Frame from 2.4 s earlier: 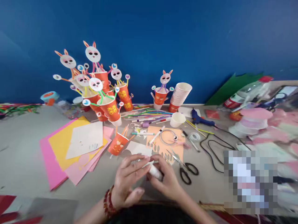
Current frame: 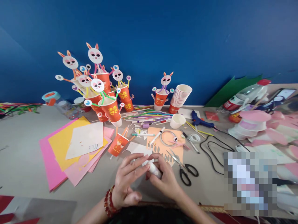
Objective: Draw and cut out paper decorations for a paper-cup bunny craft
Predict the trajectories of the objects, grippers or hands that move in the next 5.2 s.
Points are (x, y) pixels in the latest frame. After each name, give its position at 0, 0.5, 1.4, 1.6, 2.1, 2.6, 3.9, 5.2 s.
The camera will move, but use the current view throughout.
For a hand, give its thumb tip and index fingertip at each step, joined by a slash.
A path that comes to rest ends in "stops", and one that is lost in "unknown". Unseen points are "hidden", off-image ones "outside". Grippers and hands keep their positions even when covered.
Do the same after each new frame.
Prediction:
white glue stick: (155, 170) (155, 167) (154, 164) (159, 161) (163, 167) (163, 169) (156, 153) (156, 153)
small pink paper oval: (149, 161) (147, 161) (145, 160) (143, 163) (149, 169) (151, 174) (151, 160) (150, 159)
left hand: (141, 199)/(151, 167) (142, 169)/(148, 165) (143, 168)/(148, 166) (140, 162)/(144, 165) (149, 165)/(148, 171) (151, 172)/(152, 175) (145, 171)/(152, 164) (144, 170)/(151, 161)
right hand: (151, 175)/(149, 161) (149, 172)/(149, 159) (150, 169)/(150, 158) (154, 163)/(155, 156) (156, 168)/(157, 165) (156, 173)/(157, 171) (154, 157)/(156, 153) (154, 156)/(155, 154)

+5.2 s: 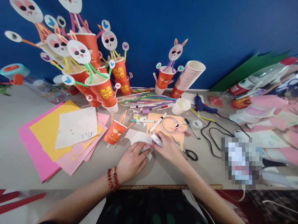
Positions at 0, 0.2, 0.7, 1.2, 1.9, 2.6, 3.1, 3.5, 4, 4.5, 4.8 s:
white glue stick: (157, 140) (157, 140) (156, 140) (156, 141) (157, 141) (156, 140) (160, 139) (166, 143) (175, 147) (176, 152) (165, 154)
left hand: (145, 158)/(152, 149) (146, 158)/(153, 147) (147, 158)/(153, 146) (147, 158)/(153, 146) (148, 158)/(153, 147) (148, 158)/(153, 147) (147, 157)/(153, 146) (152, 163)/(153, 145) (151, 160)/(153, 144) (159, 152)/(163, 143) (164, 160)/(169, 150)
right hand: (155, 143)/(156, 141) (156, 143)/(157, 141) (155, 143)/(156, 141) (154, 143)/(155, 141) (155, 143)/(156, 141) (154, 142)/(155, 140) (156, 140)/(159, 140) (161, 143)/(164, 143) (168, 147)/(170, 146) (169, 152)/(169, 152) (163, 160)/(163, 152)

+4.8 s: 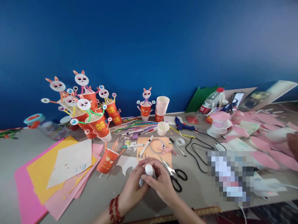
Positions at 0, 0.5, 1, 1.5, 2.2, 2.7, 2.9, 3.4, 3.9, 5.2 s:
white glue stick: (148, 172) (136, 171) (130, 168) (133, 166) (132, 167) (159, 145) (176, 127) (174, 126) stops
purple glue stick cap: (135, 136) (135, 136) (135, 135) (138, 150) (140, 155) (169, 135) (182, 123) (176, 124) stops
left hand: (150, 180)/(152, 168) (136, 179)/(139, 178) (130, 174)/(131, 175) (132, 173)/(134, 172) (133, 174)/(135, 173) (137, 177)/(139, 161) (137, 180)/(140, 168) (135, 181)/(139, 171) (133, 179)/(137, 174) (139, 175)/(141, 163)
right hand: (143, 176)/(144, 169) (144, 143)/(142, 140) (135, 137)/(131, 134) (138, 150)/(137, 152) (138, 157)/(138, 154) (166, 138)/(167, 134) (180, 125)/(182, 122) (172, 129)/(175, 124) (170, 130)/(173, 125) (149, 189)/(143, 187)

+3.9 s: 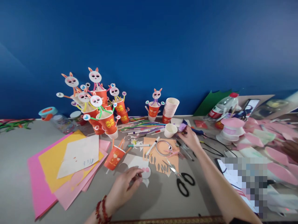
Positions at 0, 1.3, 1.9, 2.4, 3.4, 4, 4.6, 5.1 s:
small pink paper oval: (147, 170) (148, 169) hidden hidden (151, 176) stops
white paper circle bunny face: (146, 172) (147, 170) hidden hidden (150, 177) stops
left hand: (140, 179)/(145, 174) (145, 175)/(148, 164) (133, 161)/(136, 160) (128, 168)/(131, 167) (149, 185)/(147, 189) (149, 187)/(142, 194) (148, 185)/(145, 189) (144, 187)/(140, 191)
right hand: (178, 133)/(181, 128) (156, 190)/(150, 188) (149, 186)/(144, 181) (148, 192)/(142, 184) (173, 182)/(169, 181) (178, 175)/(174, 177) (161, 151)/(158, 152) (151, 139)/(151, 143)

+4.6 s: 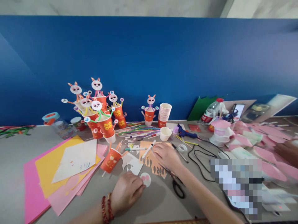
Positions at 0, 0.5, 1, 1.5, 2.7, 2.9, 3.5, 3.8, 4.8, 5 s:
white marker with black tip: (149, 150) (149, 150) (149, 150) (146, 152) (193, 160) (173, 169) (162, 179) (162, 179) (161, 182) (161, 182)
left hand: (143, 185)/(140, 189) (139, 186)/(135, 192) (136, 182)/(132, 191) (137, 183)/(134, 191) (132, 173)/(132, 185) (136, 166)/(135, 167) (145, 185)/(145, 171) (144, 182)/(145, 173) (143, 180)/(146, 168) (143, 180)/(147, 167)
right hand: (156, 152)/(154, 153) (147, 142)/(148, 145) (160, 143)/(156, 143) (149, 148)/(148, 151) (177, 156)/(177, 164) (161, 165)/(163, 168) (152, 177)/(153, 179) (152, 177)/(152, 181) (150, 179)/(150, 181) (150, 178)/(149, 180)

